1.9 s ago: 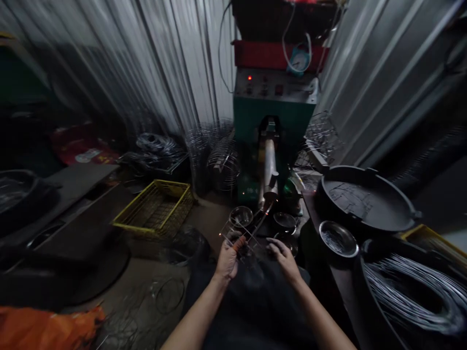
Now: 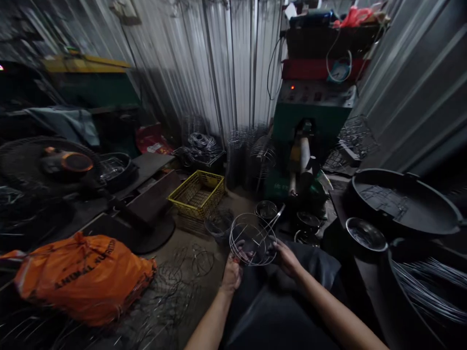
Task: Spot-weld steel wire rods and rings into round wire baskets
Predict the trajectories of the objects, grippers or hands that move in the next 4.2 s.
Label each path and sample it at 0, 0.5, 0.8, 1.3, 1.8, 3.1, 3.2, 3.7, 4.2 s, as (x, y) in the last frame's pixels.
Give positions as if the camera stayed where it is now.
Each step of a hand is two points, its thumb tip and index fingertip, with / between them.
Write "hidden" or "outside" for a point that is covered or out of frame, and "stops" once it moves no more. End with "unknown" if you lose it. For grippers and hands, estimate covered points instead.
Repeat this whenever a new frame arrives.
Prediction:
round wire basket with handle: (253, 239) (264, 249) (264, 252) (266, 245) stops
left hand: (240, 251)/(242, 246) (241, 238)/(243, 235) (247, 242)/(247, 236) (250, 232)/(250, 227) unknown
right hand: (274, 241)/(270, 235) (279, 233)/(274, 228) (279, 236)/(274, 230) (284, 232)/(280, 225) (289, 234)/(285, 227) (288, 236)/(284, 231) (288, 236)/(284, 231) (288, 235)/(285, 230) (290, 233)/(286, 227)

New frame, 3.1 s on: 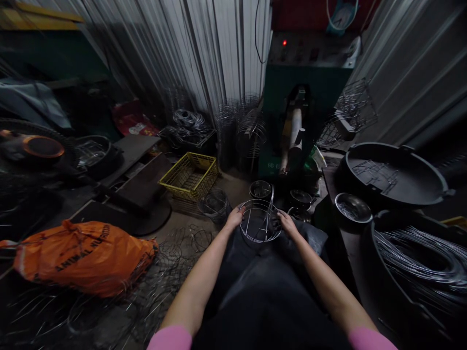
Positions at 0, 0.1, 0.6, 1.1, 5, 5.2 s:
round wire basket frame: hidden hidden hidden hidden (213, 182) (238, 193)
left hand: (245, 207)/(245, 204) (245, 207)/(245, 204) (245, 207)/(245, 204) (243, 209)/(242, 202) (203, 182)/(207, 181) (216, 186)/(221, 185)
right hand: (277, 213)/(274, 209) (277, 213)/(274, 209) (277, 212)/(275, 208) (278, 210)/(275, 205) (296, 215)/(297, 215) (289, 212)/(289, 211)

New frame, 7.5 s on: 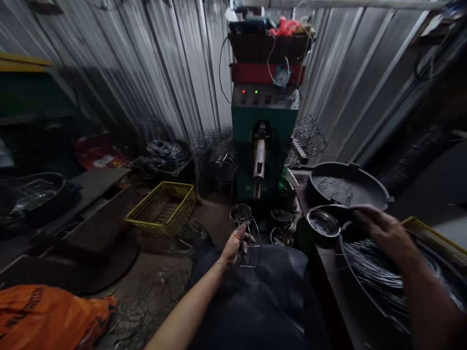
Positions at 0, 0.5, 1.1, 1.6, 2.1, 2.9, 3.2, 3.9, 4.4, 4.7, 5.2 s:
round wire basket frame: (248, 243) (242, 237) (235, 234) (238, 224) (241, 218) (246, 209) (246, 209) (247, 207) stops
bent U-shaped wire rod: (337, 208) (268, 229) (263, 231) (270, 220) (262, 214) (264, 206) (265, 205) (265, 203) (266, 203) (269, 206) (269, 205)
left hand: (244, 224)/(251, 222) (246, 225)/(245, 218) (241, 229)/(240, 224) (248, 232)/(247, 223) (248, 217)/(248, 211) (252, 207)/(250, 202) (252, 206)/(250, 201) stops
right hand: (355, 214)/(349, 211) (279, 227)/(276, 227) (279, 226)/(274, 224) (284, 212)/(282, 211) (268, 208)/(265, 208) (269, 201)/(266, 201) (270, 199)/(266, 200) (270, 197)/(267, 197) (271, 198)/(267, 197) (285, 203)/(279, 201) (286, 206)/(281, 204)

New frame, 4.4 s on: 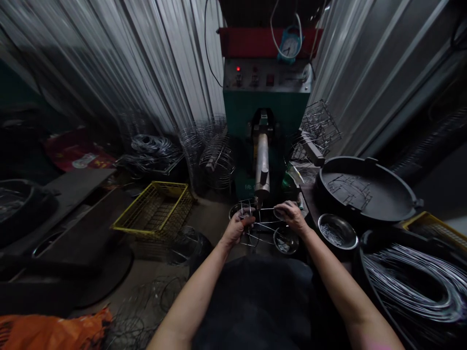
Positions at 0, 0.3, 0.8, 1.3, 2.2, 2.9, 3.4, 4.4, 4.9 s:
round wire basket frame: (248, 224) (248, 225) (252, 223) (251, 224) (251, 229) (250, 225) (250, 223) (249, 272) (262, 323)
bent U-shaped wire rod: (271, 216) (275, 217) (275, 215) (275, 216) (274, 213) (274, 206) (273, 206) (277, 242) (286, 258)
left hand: (255, 218)/(253, 210) (254, 218)/(253, 210) (256, 220)/(253, 211) (257, 219)/(254, 211) (251, 215)/(253, 210) (253, 209)/(253, 204) (253, 206)/(253, 204) (229, 244)/(235, 240) (214, 276)/(242, 277)
right hand: (278, 209)/(273, 208) (293, 212)/(287, 210) (295, 215)/(288, 214) (296, 213)/(289, 207) (280, 219)/(274, 217) (280, 211)/(275, 211) (279, 209)/(275, 210) (324, 281)/(297, 252) (302, 283)/(294, 276)

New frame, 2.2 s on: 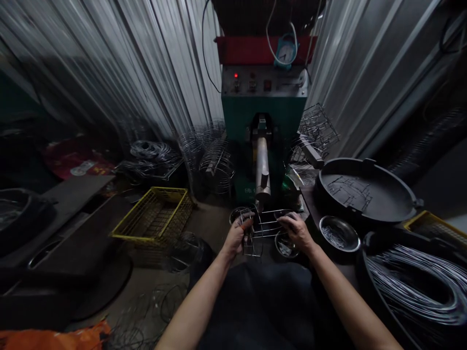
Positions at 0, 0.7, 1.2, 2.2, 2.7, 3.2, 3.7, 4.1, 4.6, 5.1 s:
round wire basket frame: (252, 233) (251, 230) (251, 228) (252, 279) (266, 332) (252, 286) (252, 286) (252, 261) (256, 243) (253, 227)
bent U-shaped wire rod: (275, 217) (274, 210) (274, 209) (279, 247) (288, 264) (280, 257) (279, 254) (277, 239) (278, 220) (274, 208)
left hand: (252, 219)/(254, 214) (253, 213)/(254, 209) (253, 210)/(254, 208) (230, 250)/(236, 246) (216, 284)/(244, 284) (261, 313)/(253, 275) (262, 289)/(255, 277) (264, 267)/(258, 261) (264, 245)/(259, 244) (263, 229)/(258, 231)
right hand: (281, 223)/(275, 221) (281, 215)/(275, 214) (280, 213)/(275, 213) (328, 286)/(300, 256) (305, 289)/(297, 281) (281, 253)/(278, 250) (278, 249)/(279, 250) (277, 235)/(280, 236) (274, 218)/(277, 220) (273, 204)/(275, 207)

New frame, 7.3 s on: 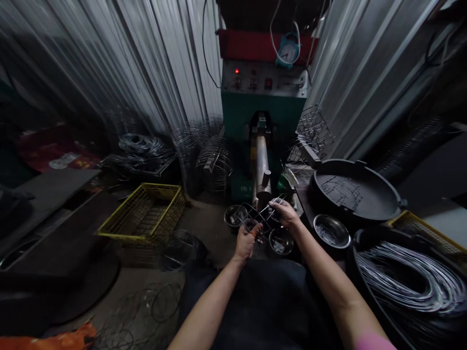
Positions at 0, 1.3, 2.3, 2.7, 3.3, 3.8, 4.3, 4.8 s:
round wire basket frame: (252, 225) (252, 223) (255, 223) (253, 223) (253, 220) (254, 221) (237, 259) (249, 286)
bent U-shaped wire rod: (273, 204) (271, 204) (273, 203) (271, 203) (271, 202) (271, 204) (271, 229) (269, 252)
left hand: (261, 224)/(256, 224) (262, 222)/(256, 222) (258, 222)/(254, 219) (255, 220)/(251, 217) (253, 214)/(250, 214) (253, 213)/(251, 213) (227, 248)/(230, 249) (213, 260)/(215, 254)
right hand: (270, 203)/(273, 203) (267, 202)/(270, 202) (276, 202)/(274, 198) (270, 199)/(270, 198) (268, 197)/(268, 195) (268, 197)/(269, 196) (281, 235)/(281, 226) (272, 254)/(275, 250)

